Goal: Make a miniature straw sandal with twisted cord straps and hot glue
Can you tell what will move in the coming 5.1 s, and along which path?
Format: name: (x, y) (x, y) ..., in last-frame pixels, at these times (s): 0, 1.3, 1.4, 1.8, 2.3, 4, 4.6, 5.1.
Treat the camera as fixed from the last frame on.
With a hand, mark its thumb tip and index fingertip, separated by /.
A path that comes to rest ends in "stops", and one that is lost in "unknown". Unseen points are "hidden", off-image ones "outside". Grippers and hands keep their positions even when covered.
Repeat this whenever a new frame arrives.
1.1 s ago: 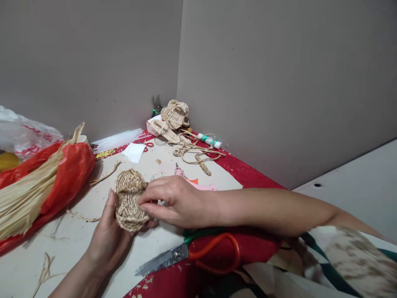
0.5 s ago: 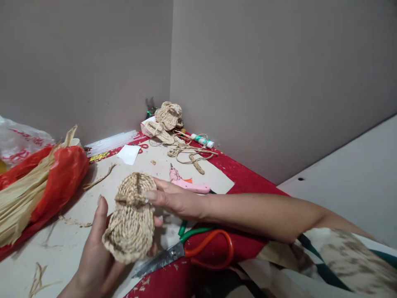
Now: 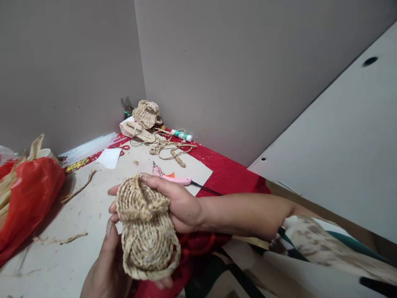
miniature woven straw sandal: (146, 227) (146, 211) (146, 211) (146, 211) (147, 208) (135, 213) (102, 204) (104, 206)
left hand: (117, 216)/(142, 205) (138, 221)/(130, 224) (137, 220)/(130, 224) (140, 219)/(132, 221) (138, 213)/(133, 206) unknown
right hand: (135, 178)/(111, 193) (139, 178)/(118, 187) (140, 178)/(119, 187) (143, 177)/(121, 186) (143, 173)/(124, 183) (137, 172)/(121, 187) (134, 204)/(132, 203) (135, 205)/(132, 210)

